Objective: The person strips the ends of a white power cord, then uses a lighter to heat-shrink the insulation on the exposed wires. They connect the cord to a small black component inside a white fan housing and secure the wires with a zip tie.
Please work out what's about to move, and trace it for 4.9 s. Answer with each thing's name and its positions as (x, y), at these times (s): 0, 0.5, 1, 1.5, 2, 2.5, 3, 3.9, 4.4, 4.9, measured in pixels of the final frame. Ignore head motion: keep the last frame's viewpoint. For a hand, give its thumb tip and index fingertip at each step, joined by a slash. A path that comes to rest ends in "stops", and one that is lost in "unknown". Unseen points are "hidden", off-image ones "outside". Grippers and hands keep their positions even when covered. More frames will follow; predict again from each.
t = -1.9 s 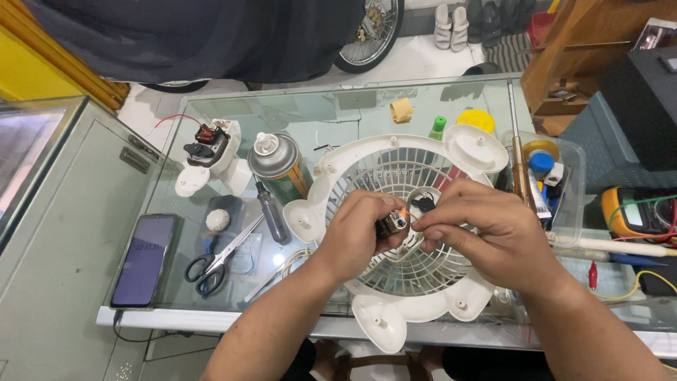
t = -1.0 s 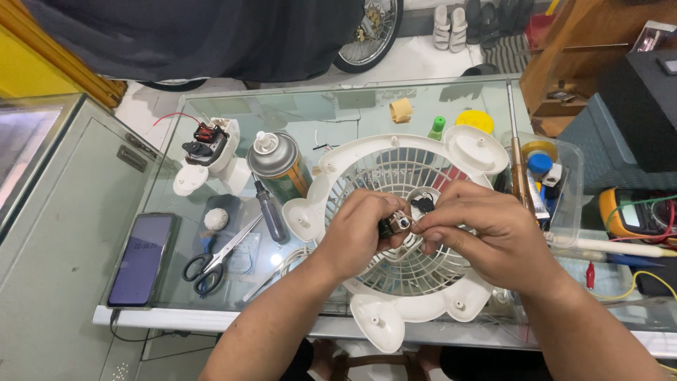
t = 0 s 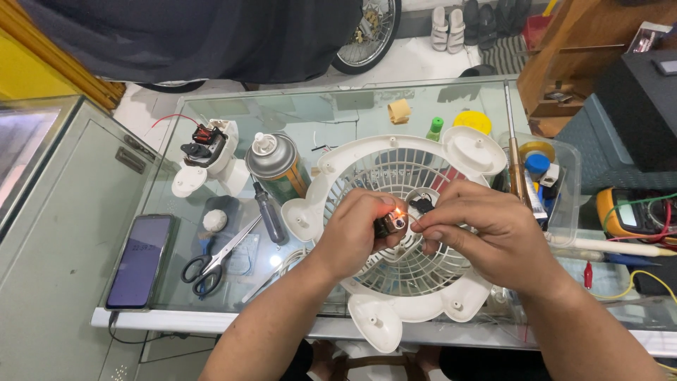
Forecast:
green lighter: (389, 223) (338, 190) (346, 170) (372, 250) (385, 268) (371, 237) (329, 212) (385, 249) (387, 226) (339, 227)
thin white wire: (410, 229) (429, 225) (439, 230) (427, 221) (426, 231) (415, 241) (426, 169) (430, 210) (423, 214) (431, 173)
left hand: (394, 206)/(406, 232) (292, 153)/(361, 195) (368, 170)/(380, 152) (404, 222)/(407, 197) (412, 236)/(425, 213) (384, 202)/(395, 203) (353, 179)/(369, 174) (419, 216)/(429, 213) (398, 194)/(401, 197) (366, 201)/(363, 219)
right hand: (424, 228)/(416, 227) (440, 231)/(435, 229) (451, 242)/(440, 230) (439, 228)/(437, 219) (439, 240)/(442, 234) (428, 252)/(426, 241) (447, 193)/(452, 186) (432, 219)/(437, 216) (432, 225)/(432, 218) (458, 184)/(455, 190)

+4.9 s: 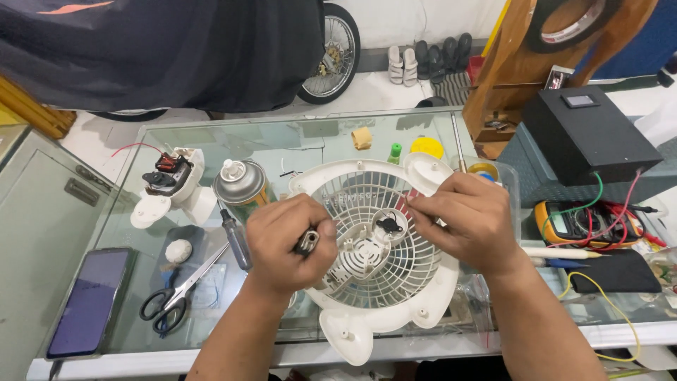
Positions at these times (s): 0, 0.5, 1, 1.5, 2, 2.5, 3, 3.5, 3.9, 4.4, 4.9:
green lighter: (307, 243) (220, 293) (219, 322) (220, 328) stops
thin white wire: (389, 193) (395, 181) (385, 194) (397, 199) (425, 201) (383, 192) (374, 192) (391, 210) (373, 190) (369, 202) (365, 203)
left hand: (331, 219)/(329, 237) (261, 275)/(236, 289) (222, 328)/(220, 304) (380, 225)/(388, 206) (422, 202)/(421, 204) (361, 200)/(359, 211) (356, 219)/(369, 221) (369, 224)/(375, 224) (349, 214)/(365, 216) (361, 211)/(363, 204) (355, 215)/(355, 213)
right hand: (413, 201)/(411, 207) (416, 193)/(413, 183) (399, 202)/(403, 197) (405, 213)/(411, 208) (421, 211)/(425, 209) (404, 204)/(402, 204) (409, 195)/(389, 196) (415, 220)/(409, 210) (403, 195)/(386, 192) (382, 200)/(377, 201) (392, 216)/(380, 211)

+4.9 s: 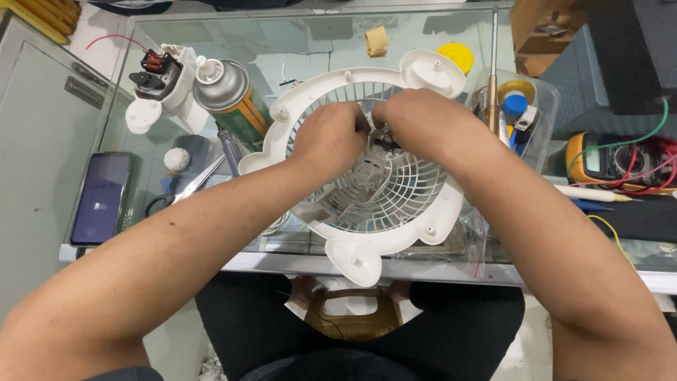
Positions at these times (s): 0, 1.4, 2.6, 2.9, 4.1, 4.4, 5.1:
white fan housing with grille: (364, 161) (364, 160) (379, 154) (383, 152) (374, 147) (379, 144) (379, 138)
thin white wire: (370, 120) (375, 126) (378, 170) (381, 179) (385, 172) (382, 166) (379, 164)
left hand: (358, 132)/(358, 130) (363, 133)/(361, 133) (355, 113)/(361, 121) (368, 120)/(383, 132) (380, 119)/(385, 124) (379, 116)/(371, 121) (362, 106)/(360, 125)
right hand: (398, 136)/(387, 130) (399, 130)/(391, 133) (415, 129)/(400, 137) (417, 126)/(407, 137) (420, 145)/(416, 150) (438, 129)/(428, 125) (402, 110)/(395, 115)

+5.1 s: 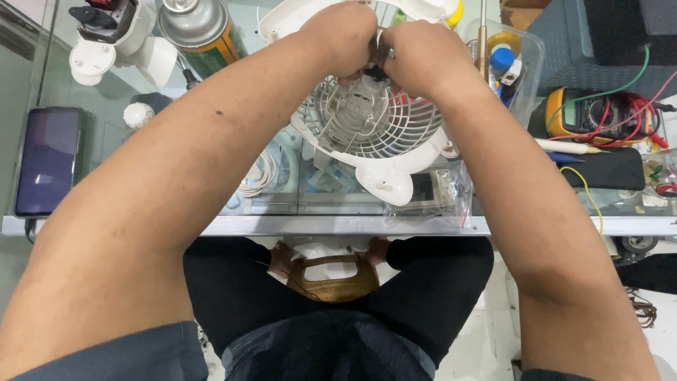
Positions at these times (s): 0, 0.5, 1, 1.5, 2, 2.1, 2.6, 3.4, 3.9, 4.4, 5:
white fan housing with grille: (368, 90) (365, 84) (361, 85) (366, 85) (363, 83) (364, 82) (370, 80) stops
left hand: (349, 55)/(348, 76) (351, 55)/(353, 73) (349, 57)/(351, 71) (350, 44)/(361, 36) (367, 42)/(370, 45) (366, 39)/(371, 41) (367, 44)/(374, 43) (370, 70)/(378, 37) (362, 50)/(373, 43) (364, 43)/(381, 39) (368, 47)/(365, 56)
right hand: (393, 58)/(384, 65) (388, 64)/(374, 66) (373, 62)/(367, 72) (376, 61)/(371, 68) (393, 65)/(392, 73) (396, 59)/(391, 74) (403, 58)/(389, 66) (408, 59)/(388, 65) (406, 63)/(383, 61) (404, 64)/(383, 65) (408, 65)/(390, 66)

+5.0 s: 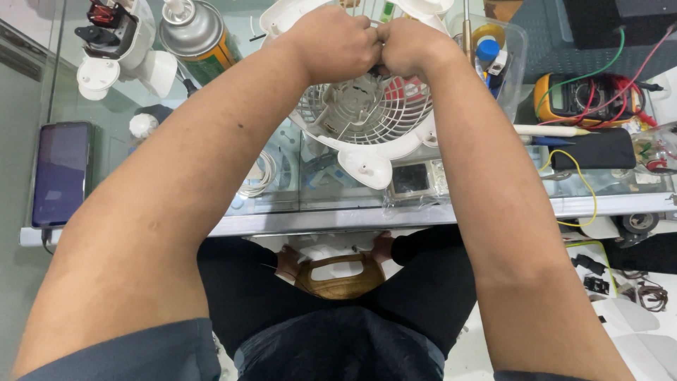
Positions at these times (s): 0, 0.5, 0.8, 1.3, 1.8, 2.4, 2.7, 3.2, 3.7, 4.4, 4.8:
thin white wire: (362, 108) (365, 109) (365, 110) (363, 111) (363, 109) (366, 108) (369, 110) (373, 27) (367, 26) (376, 43) (362, 85)
left hand: (357, 50)/(355, 58) (353, 50)/(350, 43) (357, 48)/(368, 39) (350, 53)/(363, 67) (349, 44)/(354, 58) (361, 51)/(352, 55) (367, 36)/(364, 49) (363, 54)/(347, 76) (339, 51)/(335, 65) (343, 79)/(339, 34) (355, 89)/(359, 83)
right hand: (396, 65)/(379, 67) (366, 60)/(371, 66) (378, 57)/(372, 68) (390, 66)/(382, 72) (384, 63)/(378, 75) (394, 60)/(380, 74) (375, 61)/(369, 72) (388, 59)/(379, 57) (383, 41)/(386, 46) (385, 56)/(377, 55) (373, 85)/(367, 81)

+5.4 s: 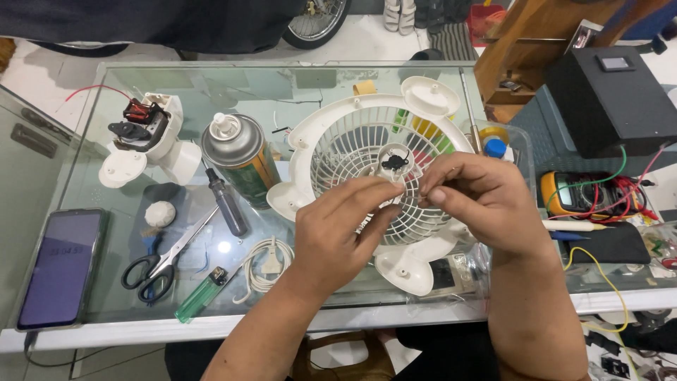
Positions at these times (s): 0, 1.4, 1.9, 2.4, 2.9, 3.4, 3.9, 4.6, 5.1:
thin white wire: (413, 193) (429, 164) (422, 164) (423, 162) (419, 175) (415, 175) (411, 174) (413, 187) (419, 180)
left hand: (396, 202)/(402, 188) (416, 170)/(423, 160) (419, 172)/(420, 165) (412, 177)/(422, 156) (413, 179)/(418, 177) (406, 174)/(411, 179) (401, 184)/(416, 154) (427, 190)/(421, 181) (414, 181)/(410, 183)
right hand: (426, 194)/(422, 191) (416, 189)/(422, 194) (409, 192)/(413, 178) (423, 189)/(420, 203) (416, 201)/(416, 210) (420, 196)/(414, 206) (422, 195)/(415, 205) (419, 198)/(420, 208) (429, 190)/(418, 192)

